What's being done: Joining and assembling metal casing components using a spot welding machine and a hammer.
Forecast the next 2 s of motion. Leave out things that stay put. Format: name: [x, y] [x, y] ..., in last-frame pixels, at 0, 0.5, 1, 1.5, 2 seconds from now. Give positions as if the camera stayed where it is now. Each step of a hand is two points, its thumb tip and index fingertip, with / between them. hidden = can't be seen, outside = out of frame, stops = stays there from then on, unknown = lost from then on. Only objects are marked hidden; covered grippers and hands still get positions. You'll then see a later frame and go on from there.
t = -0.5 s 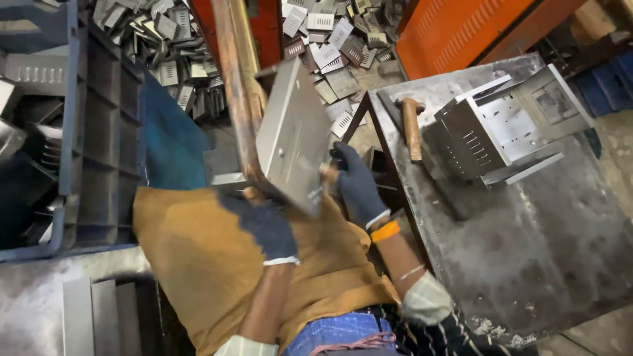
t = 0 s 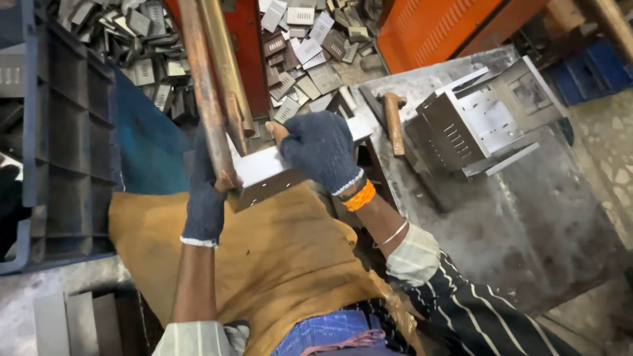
gray vented sheet-metal casing: [292, 160] [311, 149] [306, 147] [307, 167] [289, 217]
left hand: [229, 170]/[208, 142] [243, 180]/[216, 136] [238, 176]/[219, 132] [189, 184]/[217, 152] [214, 210]/[227, 235]
right hand: [271, 130]/[292, 149] [278, 144]/[300, 151] [270, 138]/[291, 149] [273, 158]/[301, 171] [336, 179]/[333, 164]

